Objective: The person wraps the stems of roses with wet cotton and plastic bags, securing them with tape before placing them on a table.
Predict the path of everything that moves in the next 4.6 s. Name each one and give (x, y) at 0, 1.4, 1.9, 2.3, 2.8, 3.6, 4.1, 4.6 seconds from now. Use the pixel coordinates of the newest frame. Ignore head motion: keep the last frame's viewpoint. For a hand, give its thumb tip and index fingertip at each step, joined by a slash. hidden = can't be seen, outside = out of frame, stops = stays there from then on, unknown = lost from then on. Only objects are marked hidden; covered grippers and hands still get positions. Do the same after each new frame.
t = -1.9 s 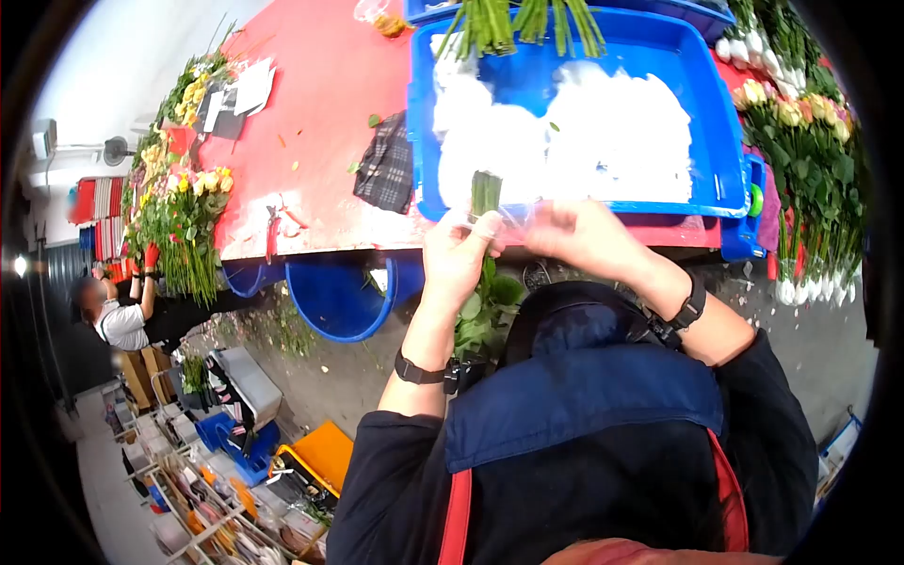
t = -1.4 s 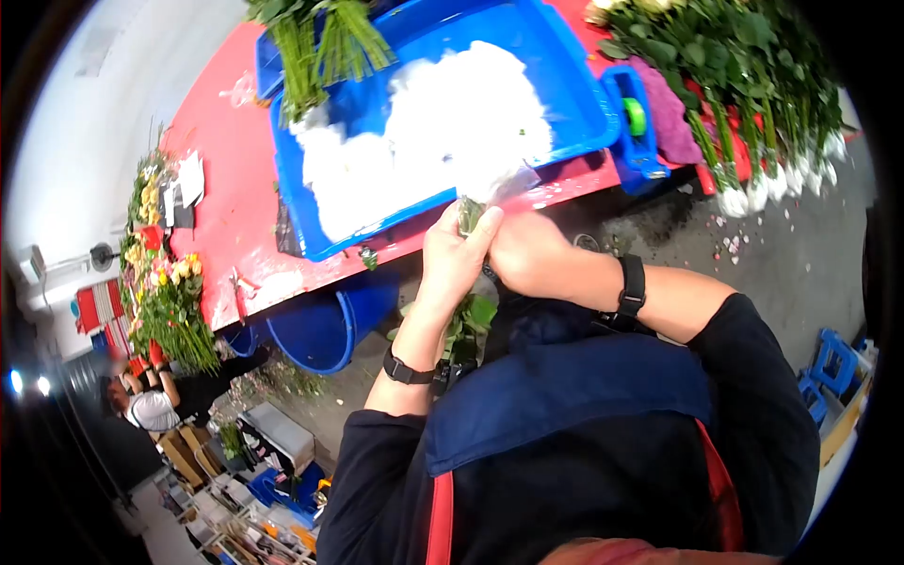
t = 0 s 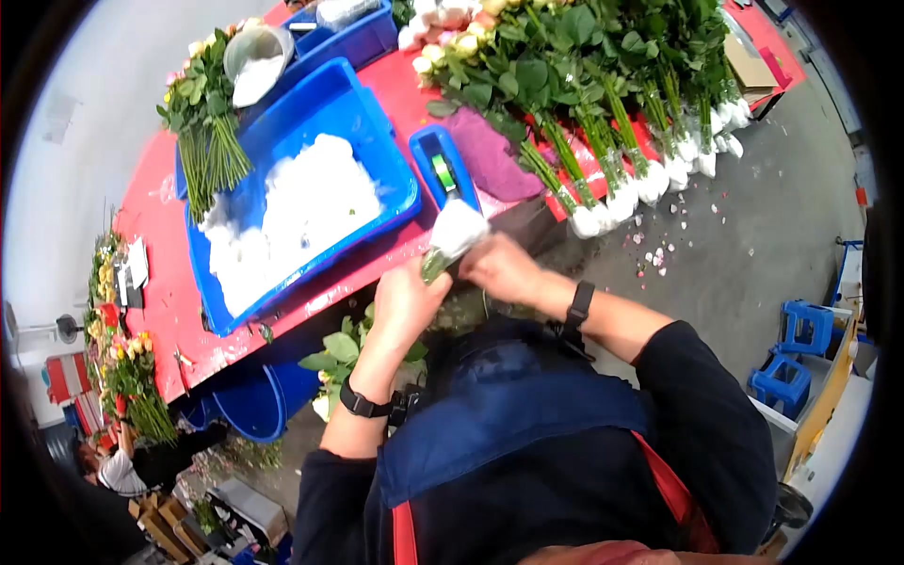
bunch of roses: (374, 332) (314, 183) (605, 68) (578, 60) hidden hidden hidden hidden
bunch of roses: (195, 141) (195, 141) (195, 141) (195, 141) (170, 149) (148, 335) (237, 370) (236, 346)
left hand: (440, 273)/(426, 274) (506, 232)/(499, 226) (443, 225)/(445, 197) (180, 179)/(180, 181) (171, 163)/(172, 167) (174, 342)/(164, 341) (256, 331)/(258, 332) (247, 303)/(248, 312)
right hand: (468, 275)/(463, 272) (519, 250)/(518, 238) (625, 149)/(637, 151) (616, 148)/(638, 137) (323, 231)/(318, 206) (212, 320)/(216, 306) (245, 287)/(240, 278) (313, 140)/(319, 141)

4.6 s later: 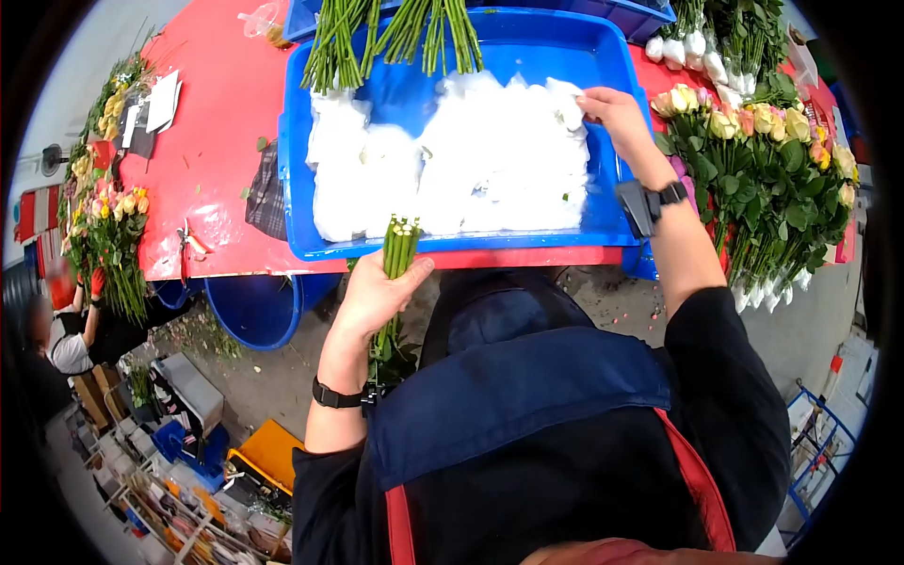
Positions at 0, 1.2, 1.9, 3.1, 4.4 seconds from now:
bunch of roses: (387, 318) (351, 297) (343, 320) (388, 315) (399, 290)
wet white cotton wad: (565, 106) (502, 152) (443, 174) (405, 212) (390, 196)
left hand: (428, 264)/(418, 272) (367, 220)/(358, 209) (360, 236)/(357, 241) (370, 211)/(420, 233) (358, 206)/(402, 195)
right hand: (577, 100)/(573, 101) (510, 137)/(499, 135) (466, 160)/(457, 159) (395, 235)/(381, 184) (498, 145)/(508, 141)

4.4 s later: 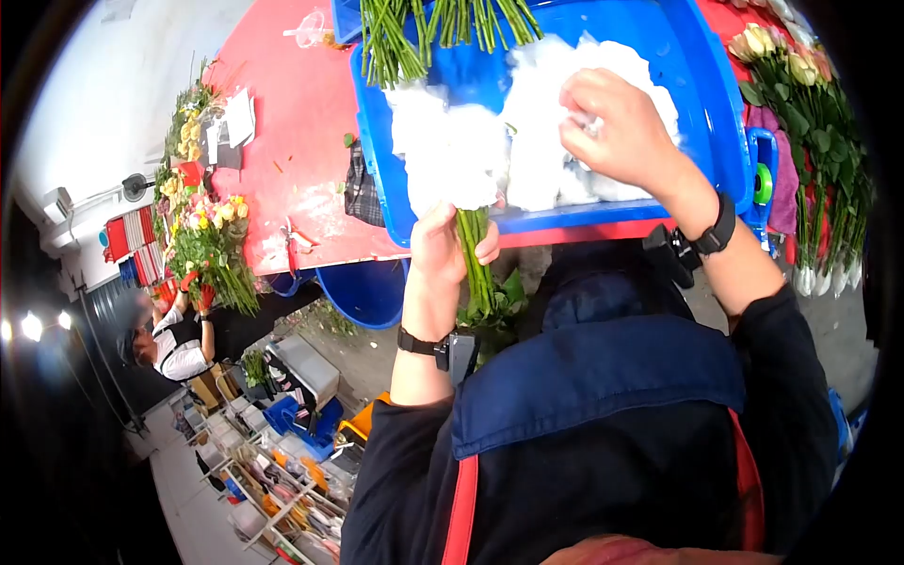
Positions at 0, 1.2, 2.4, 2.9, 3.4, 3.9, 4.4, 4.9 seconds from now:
bunch of roses: (482, 282) (483, 294) (459, 256) (442, 272) (425, 296) (392, 318) (384, 301) (391, 303)
wet white cotton wad: (470, 184) (477, 184) (453, 132) (437, 156) (428, 190) (414, 206) (324, 205) (334, 191)
small clear plastic bag: hidden hidden hidden outside (471, 76) (415, 207) (327, 212) (340, 199)
left hand: (439, 199)/(483, 181) (450, 194)/(497, 180) (450, 153)/(461, 142) (436, 186)/(442, 176) (418, 219)/(438, 208) (422, 231)/(421, 220) (324, 226)/(340, 216) (374, 254)/(377, 248)
right hand: (570, 119)/(580, 113) (516, 168)/(517, 146) outside outside (481, 110)/(493, 99) (411, 204)/(409, 195) (397, 304)/(391, 292) (400, 292)/(402, 281)

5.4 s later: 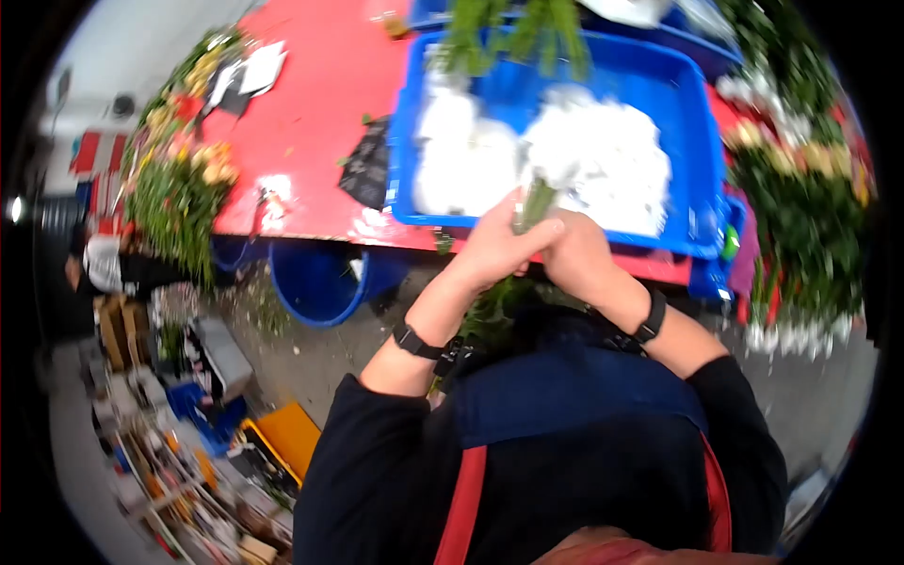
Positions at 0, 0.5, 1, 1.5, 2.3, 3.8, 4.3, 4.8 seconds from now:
bunch of roses: (501, 282) (623, 335) (705, 375) (713, 375) (706, 410) (824, 246) (812, 220) hidden
bunch of roses: (554, 31) (554, 31) (554, 31) (554, 31) (554, 31) (554, 31) outside outside
wet white cotton wad: (554, 155) (686, 283) (756, 343) (739, 326) (727, 353) hidden hidden hidden
small clear plastic bag: (549, 167) (681, 287) (751, 344) (735, 328) (719, 353) hidden hidden hidden
left hand: (557, 227)/(547, 200) (662, 312)/(644, 307) (730, 374)/(719, 372) (724, 355)/(711, 347) (707, 387)/(693, 376) (692, 243)/(699, 224) (583, 8)/(545, 3) outside
right hand: (542, 238)/(542, 242) (729, 287)/(732, 288) (727, 356)/(728, 345) (726, 337)/(732, 326) (720, 345)/(710, 333) (807, 303)/(808, 302) (773, 264)/(784, 250) (606, 105)/(616, 87)

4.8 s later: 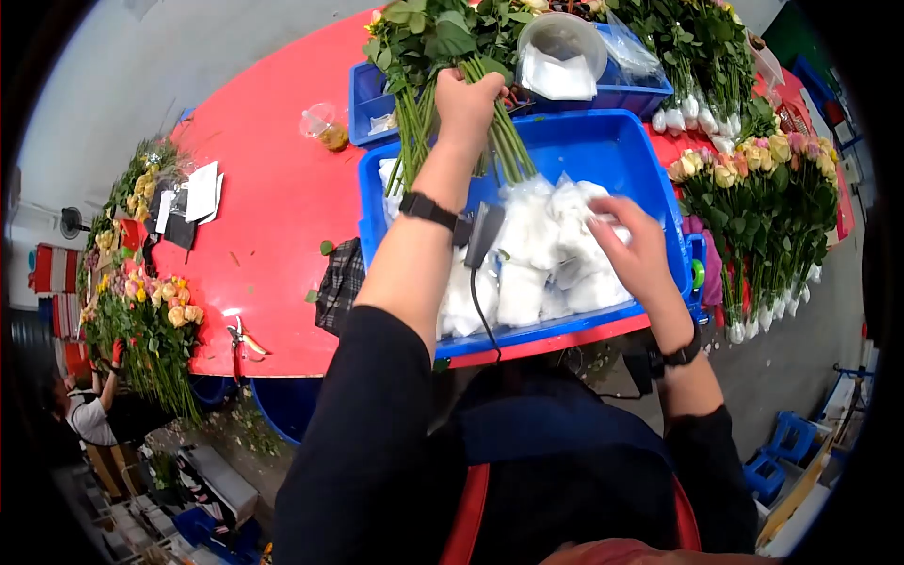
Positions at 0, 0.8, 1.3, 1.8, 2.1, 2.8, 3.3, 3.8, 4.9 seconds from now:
bunch of roses: (459, 71) (420, 417) (512, 396) (527, 371) (543, 355) (494, 377) (489, 392) (522, 387) (502, 363)
wet white cotton wad: hidden hidden (605, 213) (616, 207) (587, 255) (564, 258) (537, 250) (525, 293) (502, 272)
left hand: (499, 76)/(482, 75) (501, 396)/(488, 387) (542, 348)/(525, 359) (558, 317)/(543, 330) (580, 293)/(570, 297) (503, 307)/(492, 311) (516, 321)/(506, 337) (509, 303)/(535, 320) (506, 291)/(511, 292)
right hand: (591, 228)/(595, 203) (523, 403)/(530, 402) (613, 205)/(613, 210) (627, 196)/(618, 198) (593, 260)/(588, 259) (560, 276)/(556, 243) (549, 267)/(540, 245) (525, 315)/(505, 279) (566, 99)/(570, 92)

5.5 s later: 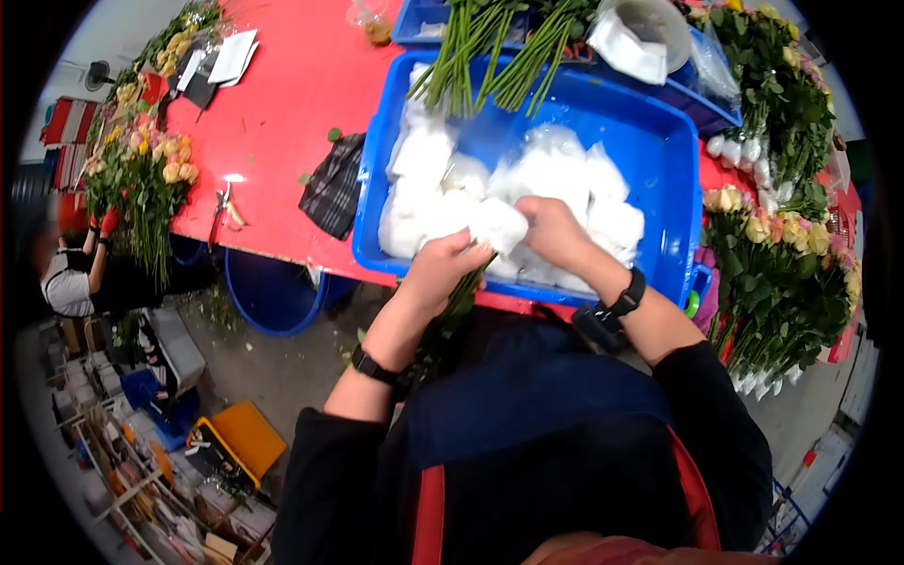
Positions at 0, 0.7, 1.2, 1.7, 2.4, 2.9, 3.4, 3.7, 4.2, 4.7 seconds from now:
bunch of roses: (455, 308) (365, 344) (310, 351) (392, 338) (559, 421) (573, 395) (622, 435) (611, 416) (576, 432) (619, 458)
wet white cotton wad: (497, 226) (415, 261) (384, 245) (441, 226) (651, 349) (665, 368) (697, 414) (686, 377) (652, 411) (676, 401)
small clear plastic bag: (514, 229) (418, 266) (373, 262) (435, 258) (644, 355) (660, 371) (692, 416) (681, 379) (659, 424) (663, 399)
left hand: (489, 247)/(496, 248) (407, 283)/(414, 273) (387, 267)/(379, 257) (414, 259)/(427, 254) (624, 392)/(621, 361) (634, 387)/(624, 375) (668, 433)/(658, 425) (658, 405)/(650, 396) (628, 419)/(620, 413) (648, 439)/(635, 442)
right hand: (510, 231)/(510, 221) (422, 275)/(423, 267) (377, 311)/(372, 302) (397, 328)/(392, 319) (602, 388)/(602, 381) (681, 356)/(680, 352) (687, 394)/(700, 381) (668, 387)/(673, 379) (673, 417)/(659, 409) (656, 411)/(663, 396)

